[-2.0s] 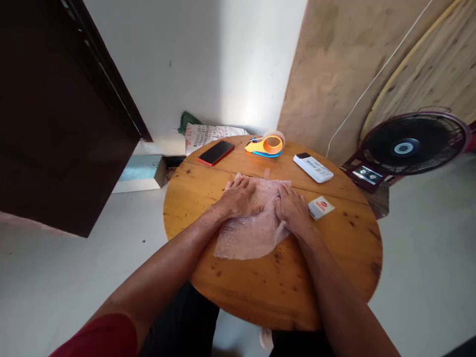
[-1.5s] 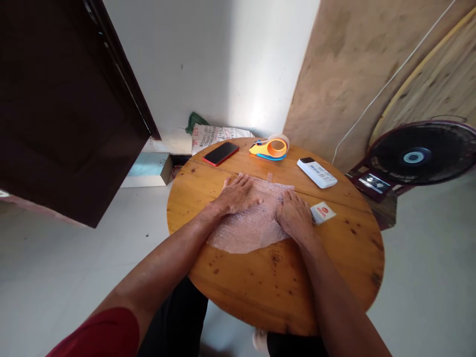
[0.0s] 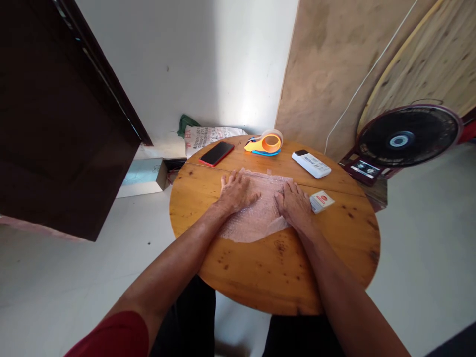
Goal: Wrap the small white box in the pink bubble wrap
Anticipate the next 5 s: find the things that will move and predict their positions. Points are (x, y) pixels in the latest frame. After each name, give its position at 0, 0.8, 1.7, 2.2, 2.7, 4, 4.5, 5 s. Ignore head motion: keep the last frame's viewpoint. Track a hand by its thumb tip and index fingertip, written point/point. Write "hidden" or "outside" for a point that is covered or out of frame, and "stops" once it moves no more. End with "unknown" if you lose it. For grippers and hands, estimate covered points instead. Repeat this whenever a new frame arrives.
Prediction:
small white box with red logo: (321, 201) (321, 201) (321, 201) (314, 199) (227, 191) (254, 205) (258, 205) (258, 207)
left hand: (259, 195)/(251, 180) (280, 239)/(274, 216) (274, 244)/(276, 209) stops
right hand: (279, 193)/(284, 186) (283, 190)/(281, 186) (293, 194)/(288, 182) (312, 205)/(315, 191) (243, 180)/(244, 183) (260, 212)/(268, 192) stops

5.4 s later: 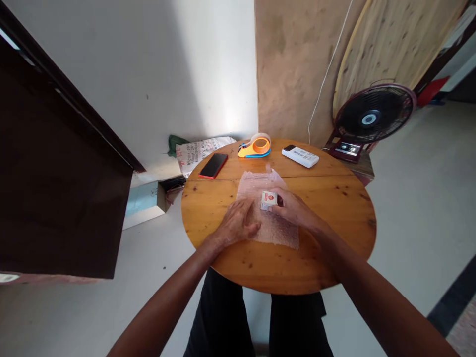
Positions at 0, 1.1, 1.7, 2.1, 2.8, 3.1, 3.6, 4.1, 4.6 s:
pink bubble wrap sheet: (266, 207) (266, 207) (267, 207) (272, 196) (271, 197) (271, 198) (265, 201) (268, 197) (271, 200)
small white box with red logo: (269, 200) (269, 205) (271, 204) (276, 198) (275, 203) (275, 204) (273, 206) (277, 209) (277, 209)
left hand: (258, 224)/(255, 200) (256, 238)/(258, 216) (261, 232)/(262, 237) (263, 203)/(263, 205) (269, 201)/(267, 203) (265, 219)/(270, 214) (258, 231)/(266, 230) (259, 211)/(260, 210) (272, 204)/(266, 206)
right hand: (272, 207)/(268, 198) (274, 211)/(266, 194) (275, 211)/(267, 194) (285, 198)/(276, 188) (288, 191)/(281, 200) (290, 191)/(284, 192) (276, 213)/(267, 198) (289, 223)/(277, 195) (282, 205)/(285, 206)

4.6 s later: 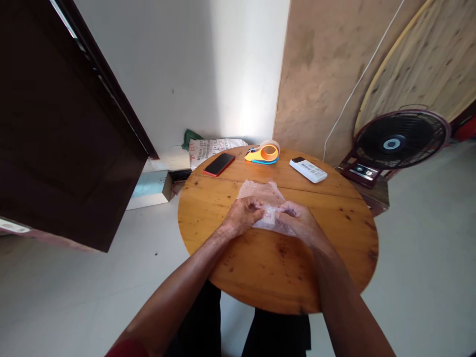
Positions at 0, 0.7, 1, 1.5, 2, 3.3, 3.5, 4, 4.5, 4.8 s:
pink bubble wrap sheet: (266, 208) (266, 212) (266, 211) (262, 208) (257, 209) (266, 209) (268, 209) (271, 209) (273, 214) (277, 211)
left hand: (266, 212)/(259, 213) (264, 215)/(258, 213) (265, 214)/(261, 209) (265, 214)/(262, 209) (246, 211)/(246, 209) (265, 216)/(257, 218) (267, 218)/(262, 221) (263, 228)/(269, 227) stops
right hand: (276, 214)/(278, 216) (275, 214)/(280, 215) (279, 213)/(279, 209) (264, 224)/(264, 223) (264, 224)/(261, 219) (265, 225)/(260, 218) (265, 226)/(262, 210) (276, 227)/(266, 206) (289, 219)/(281, 207) (281, 217)/(271, 198)

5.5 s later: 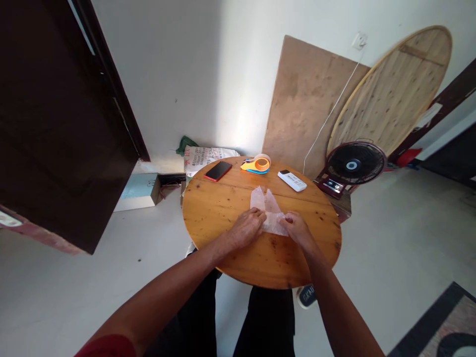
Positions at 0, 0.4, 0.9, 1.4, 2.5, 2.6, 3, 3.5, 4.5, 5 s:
pink bubble wrap sheet: (269, 213) (268, 211) (262, 209) (261, 210) (261, 209) (261, 209) (261, 209) (262, 210) (262, 207) (261, 213)
left hand: (259, 225)/(264, 226) (260, 227)/(264, 228) (260, 227)/(267, 225) (257, 226)/(265, 222) (260, 219)/(259, 218) (260, 219)/(259, 217) (259, 219)/(266, 215) (258, 218)/(264, 218) (258, 219)/(263, 216) (258, 219)/(253, 201)
right hand: (279, 219)/(283, 226) (279, 221)/(279, 218) (268, 212)/(277, 200) (273, 221)/(270, 208) (271, 210)/(267, 208) (268, 208)/(264, 209) (268, 204)/(263, 206) (265, 201)/(269, 206) (265, 201)/(266, 199) (266, 213)/(267, 210)

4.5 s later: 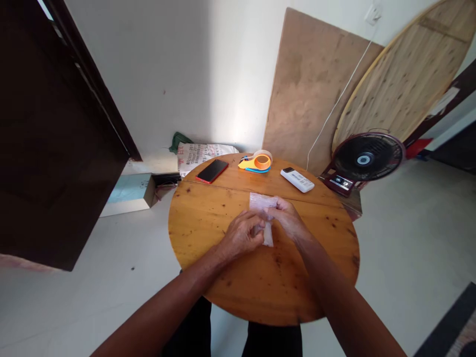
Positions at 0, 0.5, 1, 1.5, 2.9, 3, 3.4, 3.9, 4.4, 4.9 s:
pink bubble wrap sheet: (263, 216) (262, 225) (263, 239) (262, 242) (264, 233) stops
left hand: (258, 231)/(265, 228) (258, 231)/(252, 209) (253, 236)/(262, 229) (249, 247)/(264, 232) (268, 240)/(269, 219) (268, 241)/(269, 219) (268, 240)/(268, 219) (268, 240)/(269, 221) stops
right hand: (266, 209)/(268, 206) (268, 225)/(269, 222) (275, 241)/(266, 236) (272, 250)/(262, 238) (277, 234)/(270, 226) (274, 233)/(266, 224) (269, 231)/(263, 225) (281, 231)/(272, 226) (277, 230)/(269, 227) (276, 225)/(272, 218)

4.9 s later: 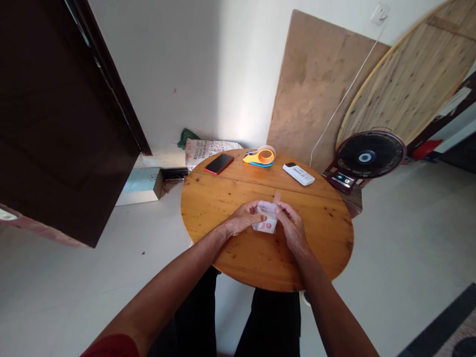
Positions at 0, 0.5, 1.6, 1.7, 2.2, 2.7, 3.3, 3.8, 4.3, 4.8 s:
left hand: (270, 220)/(271, 207) (269, 217)/(269, 210) (267, 206)/(268, 210) (267, 205)/(269, 210) (265, 209)/(266, 204) (266, 209)/(266, 204) (265, 208)/(267, 205) (265, 208)/(266, 205) (260, 204)/(258, 191) (262, 204)/(257, 194)
right hand: (277, 209)/(274, 204) (274, 215)/(268, 209) (264, 219)/(266, 203) (264, 218)/(265, 204) (265, 216)/(264, 209) (264, 216)/(269, 204) (264, 217)/(265, 213) (264, 217)/(265, 210) (269, 218)/(273, 204) (269, 218)/(271, 206)

